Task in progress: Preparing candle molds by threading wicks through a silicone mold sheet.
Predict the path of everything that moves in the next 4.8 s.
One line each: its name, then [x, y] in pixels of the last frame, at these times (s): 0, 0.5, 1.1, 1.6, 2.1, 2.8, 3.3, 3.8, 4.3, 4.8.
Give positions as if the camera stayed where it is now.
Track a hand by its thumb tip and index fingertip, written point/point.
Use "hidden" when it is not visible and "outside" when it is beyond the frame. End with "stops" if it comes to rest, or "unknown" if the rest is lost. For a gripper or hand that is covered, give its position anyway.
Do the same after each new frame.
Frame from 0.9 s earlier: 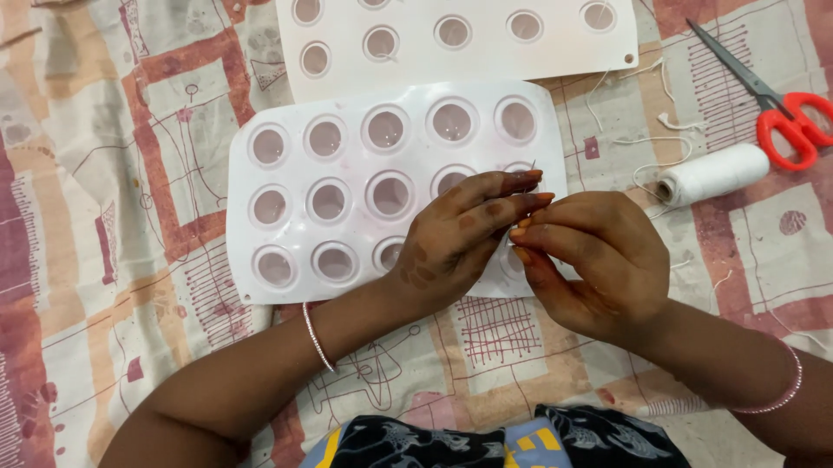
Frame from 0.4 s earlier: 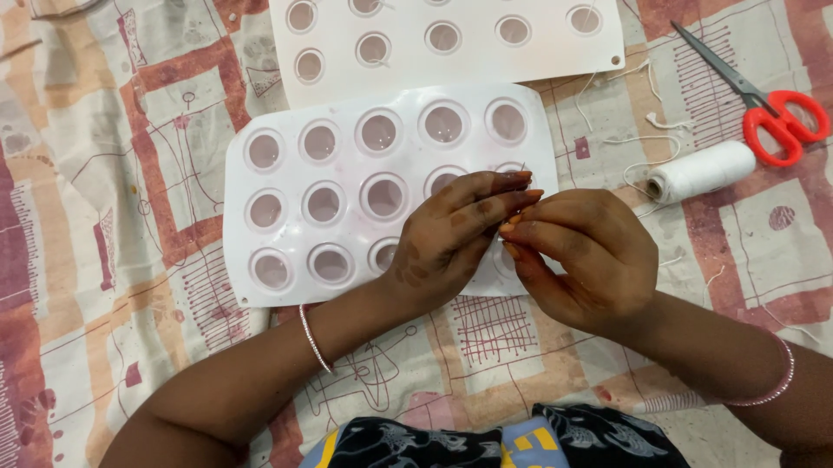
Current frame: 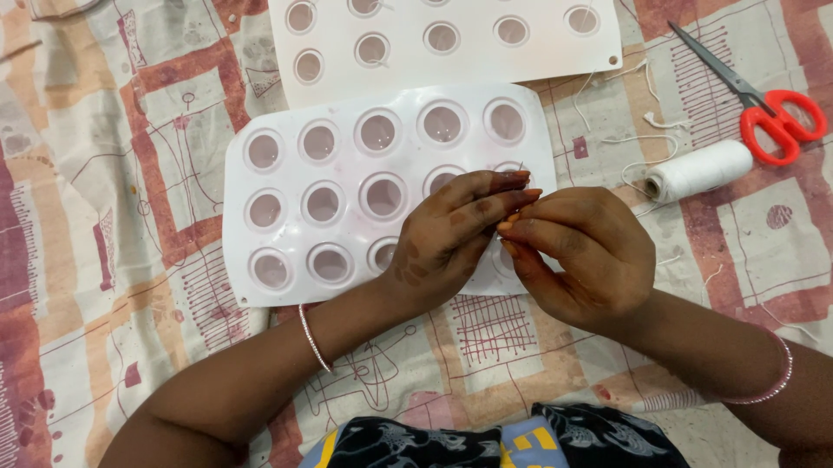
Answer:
thin metal needle: [519, 173] [521, 173] [520, 174] hidden hidden [445, 208] [443, 209] [442, 209] [444, 215] [441, 216]
short white wick thread: [502, 222] [504, 221] [503, 221] [504, 220] [507, 205] [492, 202] [503, 198] stops
left hand: [505, 222]/[526, 192] [501, 221]/[526, 194] [503, 222]/[527, 192] [498, 219]/[520, 189] [499, 214]/[506, 180] [483, 200]/[477, 202] [494, 204]/[492, 190] [488, 199]/[480, 196] [495, 205]/[495, 192] [490, 199]/[478, 193]
right hand: [507, 234]/[518, 221] [508, 235]/[517, 220] [507, 236]/[519, 222] [510, 234]/[519, 220] [528, 198]/[513, 186] [516, 207]/[505, 197] [518, 200]/[505, 188] [514, 207]/[503, 194] [518, 206]/[506, 191] [509, 221]/[525, 169]

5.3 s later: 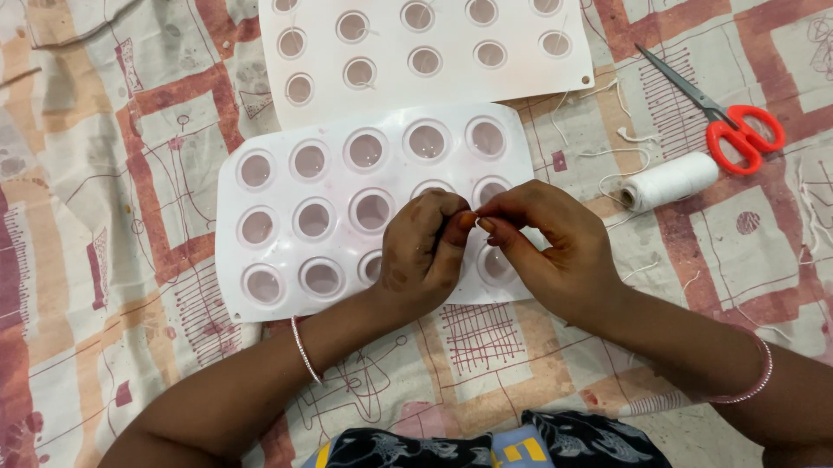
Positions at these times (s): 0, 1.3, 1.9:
short white wick thread: [474, 216] [476, 198] [485, 199]
left hand: [469, 216]/[462, 211] [483, 222]/[481, 179] [482, 217]/[457, 154]
right hand: [492, 228]/[488, 207] [504, 201]/[497, 178] [508, 193]/[502, 177]

